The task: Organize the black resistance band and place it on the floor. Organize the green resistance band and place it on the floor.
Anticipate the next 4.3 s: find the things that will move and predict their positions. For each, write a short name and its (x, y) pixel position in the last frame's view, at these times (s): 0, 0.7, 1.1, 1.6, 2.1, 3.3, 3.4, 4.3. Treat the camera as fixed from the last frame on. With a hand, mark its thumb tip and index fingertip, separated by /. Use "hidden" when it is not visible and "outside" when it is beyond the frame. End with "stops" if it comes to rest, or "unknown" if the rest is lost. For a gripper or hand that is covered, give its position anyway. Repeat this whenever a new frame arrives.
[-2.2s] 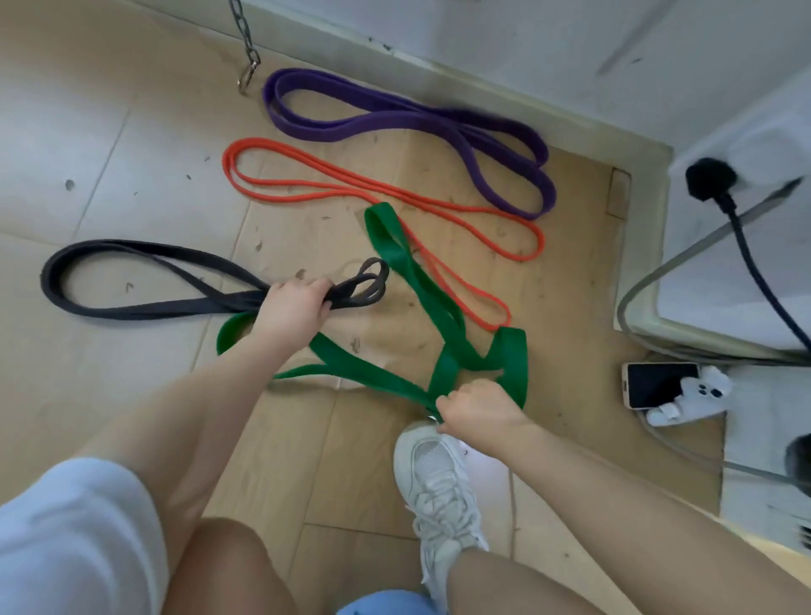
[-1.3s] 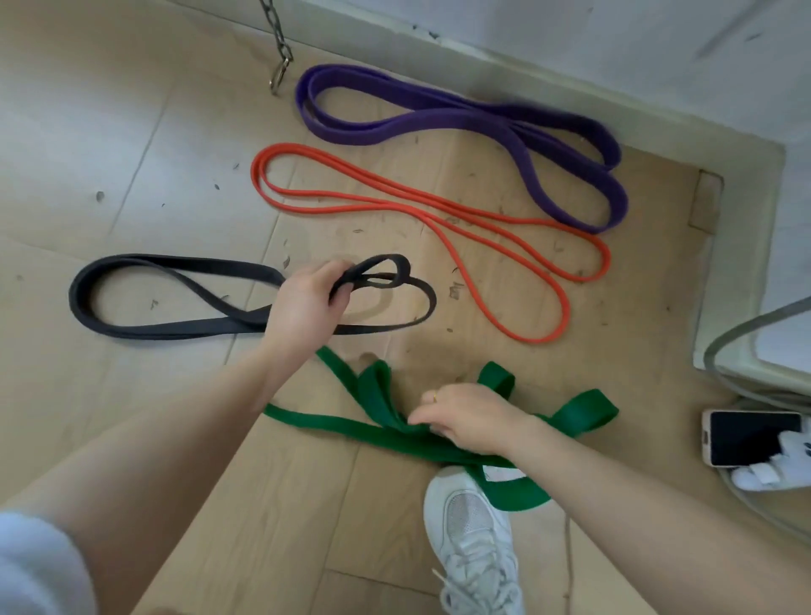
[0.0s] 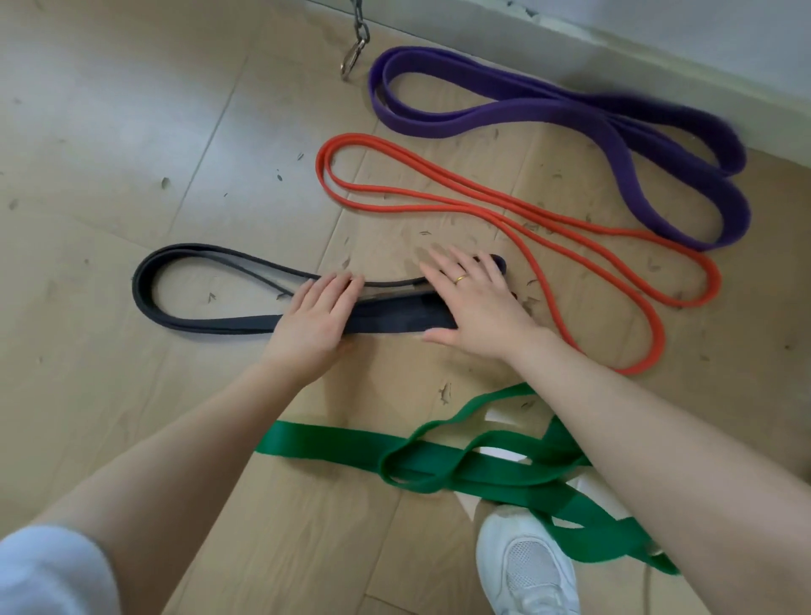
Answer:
black resistance band: (323, 294) (331, 307) (328, 308) (338, 308) (337, 306) (341, 300) (345, 299) (399, 239)
left hand: (350, 328)/(356, 271) (269, 346)/(283, 311) (272, 323)/(276, 282) (274, 323)/(273, 271) (246, 338)/(259, 308) (228, 311)/(236, 284) (213, 316)/(225, 299) (312, 236)/(316, 184)
right hand: (423, 324)/(421, 258) (445, 328)/(460, 306) (489, 350)/(474, 319) (432, 310)/(421, 289) (494, 346)/(482, 317) (429, 312)/(435, 296) (433, 305)/(438, 289) (446, 428)/(434, 392)

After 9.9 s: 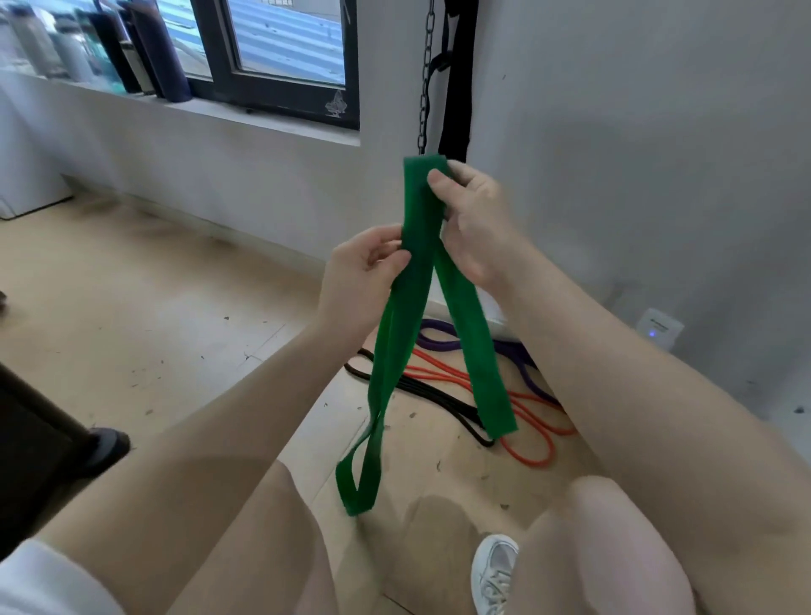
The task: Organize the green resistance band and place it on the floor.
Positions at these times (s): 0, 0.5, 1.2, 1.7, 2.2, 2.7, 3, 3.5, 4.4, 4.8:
green resistance band: (412, 304) (419, 321) (424, 350) (410, 359) (390, 373) (392, 356) (395, 371) (382, 376) (448, 405) (419, 423)
left hand: (402, 253)/(419, 229) (386, 218)/(394, 221) (411, 319)/(391, 287) (404, 261)/(405, 255) (352, 295)/(324, 285) (315, 295)/(303, 302) (334, 295)/(325, 289) (357, 274)/(353, 261) (432, 337)/(446, 312) (450, 361)/(447, 323)
right hand: (429, 176)/(420, 171) (421, 339)/(418, 315) (421, 265)/(408, 271) (418, 423)/(413, 407) (504, 323)/(499, 332) (505, 342)/(505, 335) (541, 333)/(533, 313) (462, 444)/(463, 415) (442, 355)/(423, 326) (434, 351)/(434, 304)

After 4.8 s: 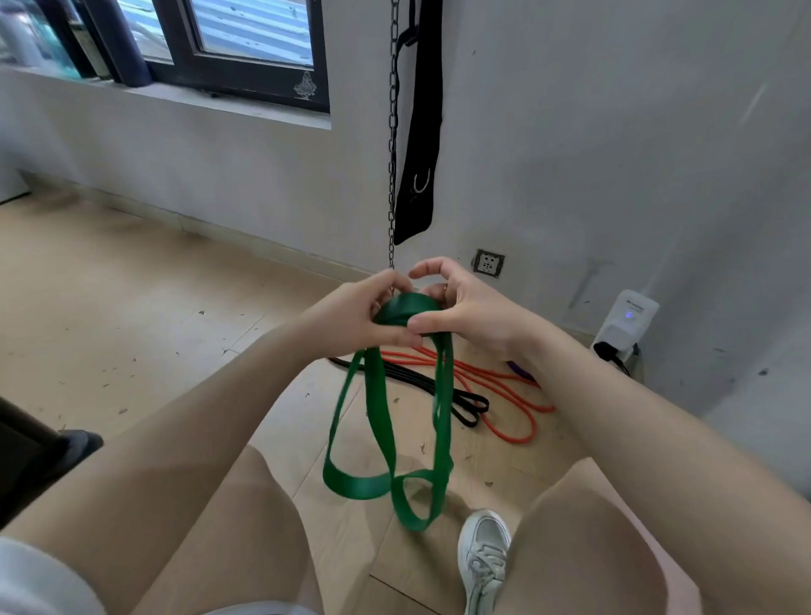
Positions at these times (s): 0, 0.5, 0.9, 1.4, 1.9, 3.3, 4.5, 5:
green resistance band: (393, 399) (392, 397) (413, 383) (410, 367) (405, 383) (430, 376) (439, 365) (486, 402)
left hand: (422, 335)/(418, 298) (391, 305)/(387, 296) (415, 307)/(407, 275) (393, 309)/(399, 286) (406, 295)/(412, 264) (429, 347)/(424, 300) (412, 308)/(391, 198) (402, 320)/(421, 306)
right hand: (405, 325)/(404, 278) (428, 326)/(423, 297) (403, 290)/(413, 246) (457, 297)/(448, 266) (423, 295)/(424, 269) (451, 279)/(448, 265) (437, 314)/(434, 307) (445, 354)/(455, 334)

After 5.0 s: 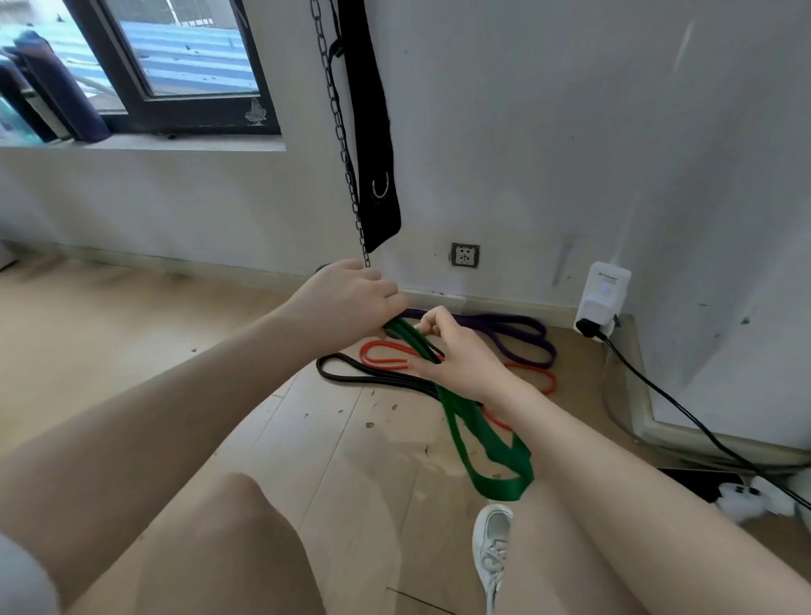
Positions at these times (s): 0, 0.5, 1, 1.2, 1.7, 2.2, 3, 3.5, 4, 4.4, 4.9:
green resistance band: (454, 399) (452, 422) (417, 477) (395, 469) (393, 452) (389, 443) (395, 441) (384, 454) (403, 452) (401, 443) (408, 420)
left hand: (358, 331)/(371, 315) (396, 363)/(385, 343) (336, 408)/(332, 402) (317, 410)/(320, 402) (349, 428)/(362, 408) (366, 415)/(369, 406) (363, 426)/(371, 410) (347, 434)/(352, 429) (356, 425)/(362, 417) (318, 425)/(328, 394) (324, 402)/(328, 394)
right hand: (407, 358)/(415, 336) (419, 360)/(426, 340) (352, 415)/(357, 406) (352, 418)/(358, 388) (434, 470)/(438, 454) (458, 451)/(451, 445) (487, 441)/(491, 436) (472, 458)/(483, 441) (496, 463)/(498, 454) (391, 455)/(402, 402) (428, 407)/(418, 394)

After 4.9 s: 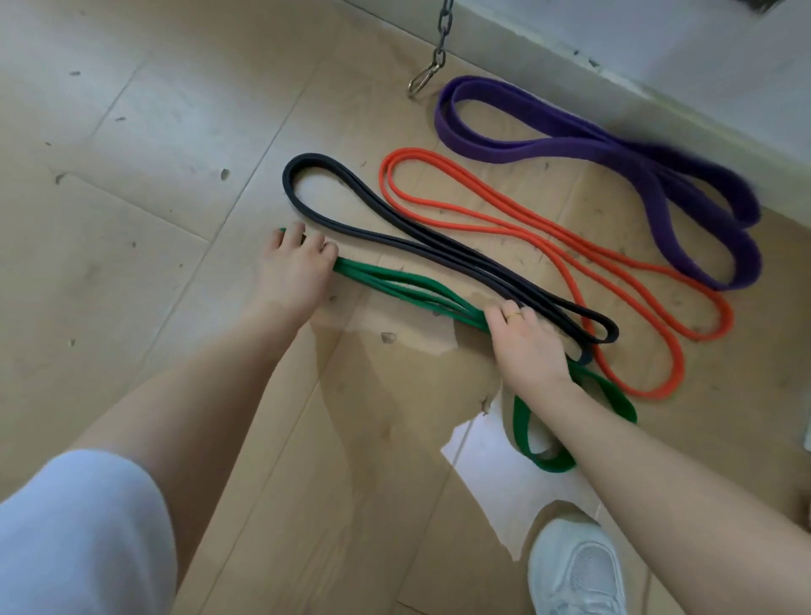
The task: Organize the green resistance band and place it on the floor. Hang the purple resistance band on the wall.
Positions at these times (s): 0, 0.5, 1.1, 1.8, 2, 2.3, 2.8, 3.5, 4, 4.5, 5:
green resistance band: (437, 302) (422, 302) (447, 311) (455, 340) stops
purple resistance band: (606, 153) (606, 153) (606, 153) (606, 153) (609, 169) (613, 168) hidden hidden hidden hidden hidden
left hand: (300, 278)/(310, 264) (433, 323)/(479, 286) (458, 364)/(463, 327) (501, 135)/(482, 121) (460, 102)/(431, 88) (471, 106)/(464, 102) unknown
right hand: (506, 335)/(490, 301) (538, 415)/(570, 352) (589, 440)/(599, 394) (595, 171)/(584, 165) (536, 89)/(525, 67) (512, 75)/(503, 62) unknown

